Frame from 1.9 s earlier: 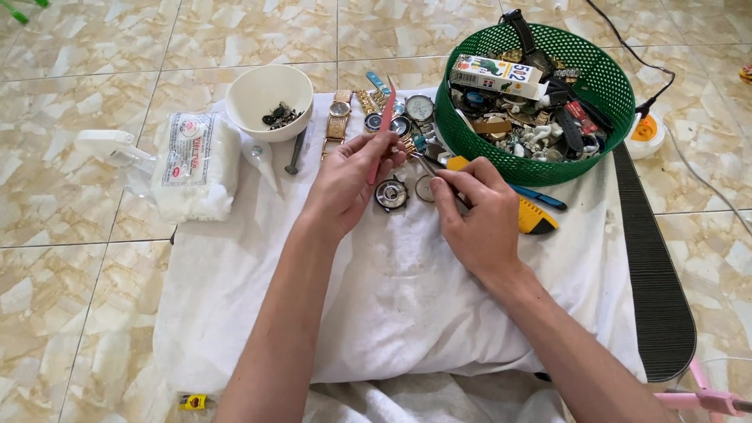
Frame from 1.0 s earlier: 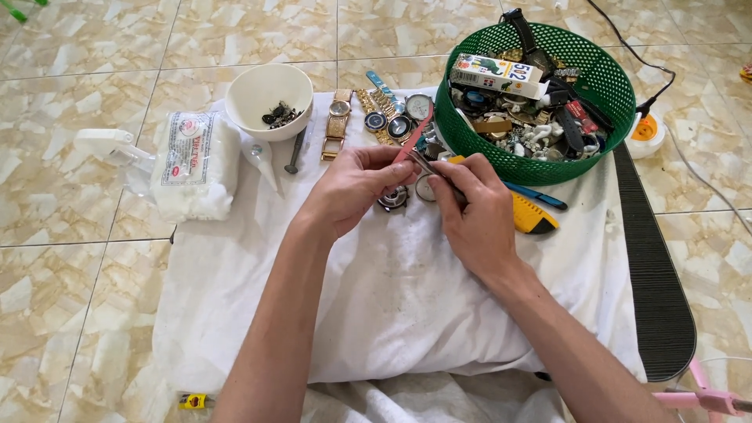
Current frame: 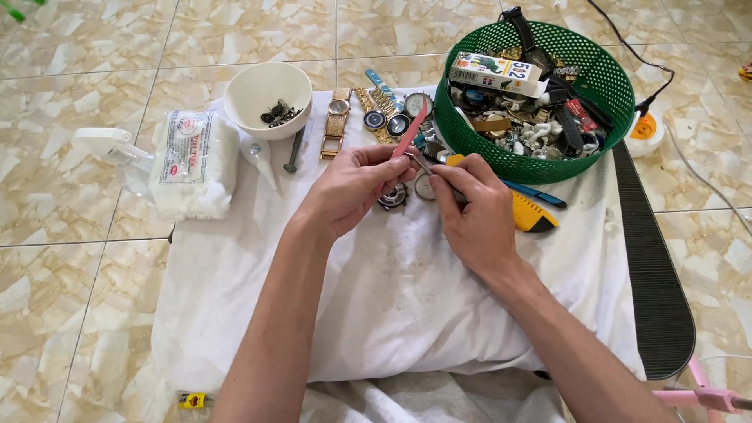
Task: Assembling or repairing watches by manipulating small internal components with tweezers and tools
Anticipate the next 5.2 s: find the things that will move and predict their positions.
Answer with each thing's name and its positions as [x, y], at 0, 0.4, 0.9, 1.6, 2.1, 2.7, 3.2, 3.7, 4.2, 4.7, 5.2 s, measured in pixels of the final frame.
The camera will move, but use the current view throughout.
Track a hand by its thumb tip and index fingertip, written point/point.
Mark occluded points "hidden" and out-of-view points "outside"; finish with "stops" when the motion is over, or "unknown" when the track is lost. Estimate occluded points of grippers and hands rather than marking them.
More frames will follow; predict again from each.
pink tweezers: [405, 140] [390, 136] [395, 88] [458, 96] [355, 154] [353, 184] [350, 177] [358, 173] [427, 176] [438, 157] [437, 180]
steel tweezers: [438, 175] [435, 177] [421, 190] [444, 206] [434, 185] [435, 180] [439, 178] [432, 181] [408, 148] [347, 127] [375, 170]
left hand: [408, 159]/[413, 150] [400, 151]/[402, 140] [421, 109]/[410, 101] [480, 125]/[466, 128] [365, 157]/[360, 151] [381, 182]/[370, 170] [371, 178]/[370, 173] [370, 173]/[371, 167] [421, 163]/[398, 153] [356, 125]/[373, 128] [371, 168]/[378, 166]
right hand: [436, 177]/[429, 168] [437, 176]/[430, 172] [419, 195]/[420, 191] [436, 203]/[440, 205] [430, 187]/[427, 181] [433, 180]/[430, 171] [436, 180]/[436, 171] [432, 186]/[436, 175] [427, 180]/[428, 165] [475, 133]/[460, 128] [431, 188]/[430, 179]

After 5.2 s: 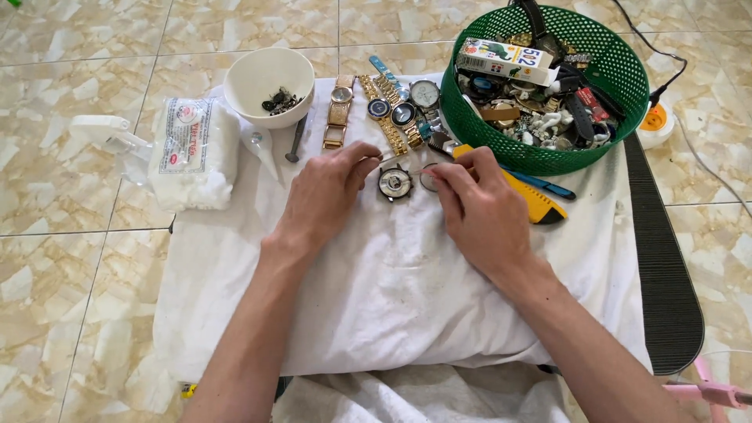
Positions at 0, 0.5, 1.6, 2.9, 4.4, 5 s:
pink tweezers: [442, 172] [436, 191] [425, 178] [426, 177] [420, 179] [410, 175]
steel tweezers: [378, 161] [359, 172] [364, 158] [365, 169] stops
left hand: [374, 159]/[381, 157] [402, 198]/[382, 171] [365, 154]/[369, 151] [363, 162]/[377, 164] [365, 160]/[374, 167] [367, 163]/[374, 172]
right hand: [436, 179]/[435, 171] [431, 196]/[426, 184] [432, 180]/[427, 167] [424, 182]/[423, 174] [425, 180]/[418, 180] [408, 169]/[421, 184]

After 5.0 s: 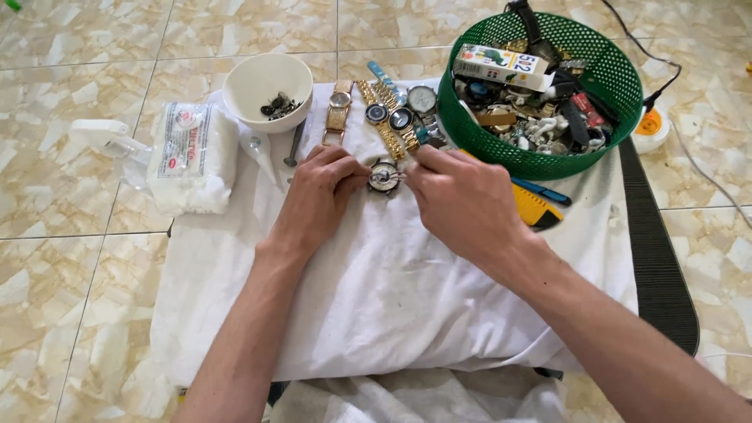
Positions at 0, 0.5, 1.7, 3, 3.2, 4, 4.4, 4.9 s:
right hand: [406, 171]/[418, 185] [414, 177]/[418, 181] [417, 175]/[425, 186] [423, 164]/[439, 180] [420, 166]/[437, 177] [421, 167]/[437, 178] [419, 168]/[437, 179] [420, 162]/[426, 170]

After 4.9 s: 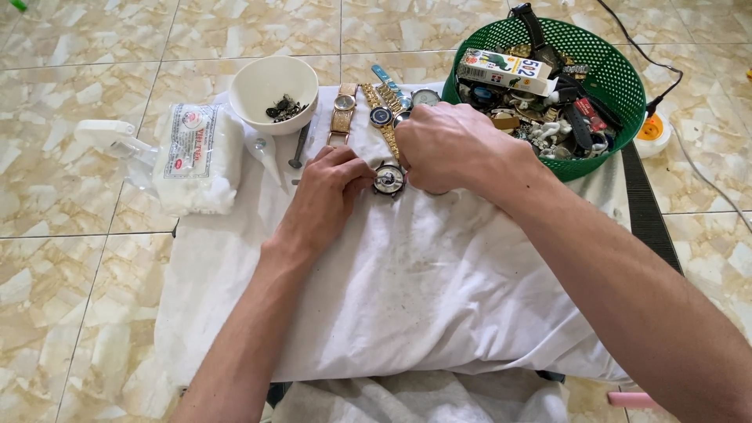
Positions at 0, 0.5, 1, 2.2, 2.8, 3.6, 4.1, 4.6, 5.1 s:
right hand: [423, 165]/[429, 173] [423, 165]/[423, 169] [423, 171]/[433, 177] [412, 155]/[411, 153] [425, 158]/[416, 155] [417, 171]/[417, 174] [408, 166]/[409, 158] [409, 170]/[412, 161] [424, 176]/[416, 175]

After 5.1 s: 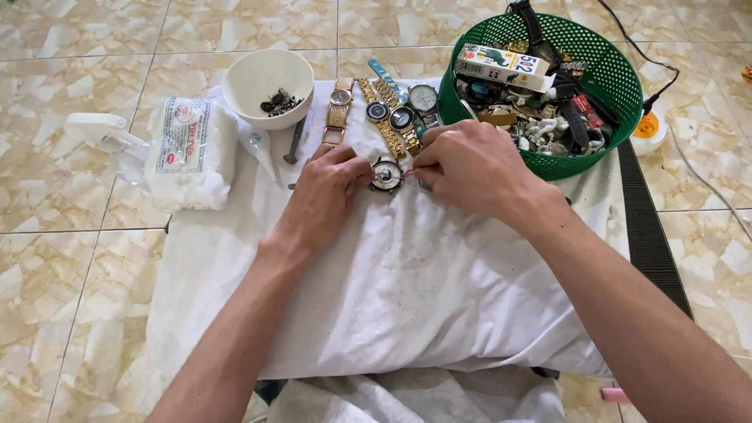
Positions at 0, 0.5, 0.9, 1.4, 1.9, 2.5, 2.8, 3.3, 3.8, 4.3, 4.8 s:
steel tweezers: [369, 174] [368, 173] [366, 170] [363, 176] [291, 197] stops
right hand: [426, 173]/[418, 171] [425, 180]/[422, 173] [419, 188]/[418, 174] [422, 178]/[421, 160] [415, 179]/[417, 163] stops

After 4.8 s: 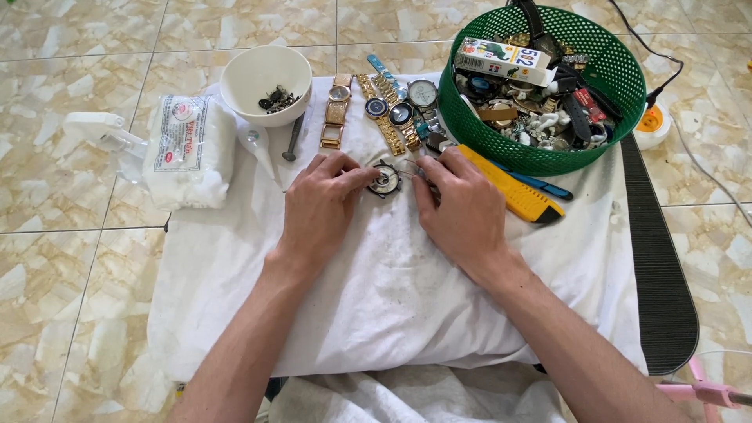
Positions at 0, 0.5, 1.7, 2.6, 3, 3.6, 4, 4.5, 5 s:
right hand: [414, 175]/[418, 157] [417, 175]/[419, 159] [412, 179]/[417, 167] [417, 179]/[417, 171] [416, 182]/[418, 174] [427, 175]/[428, 165] [419, 176]/[419, 168] [417, 175]/[413, 169] [414, 179]/[412, 172]

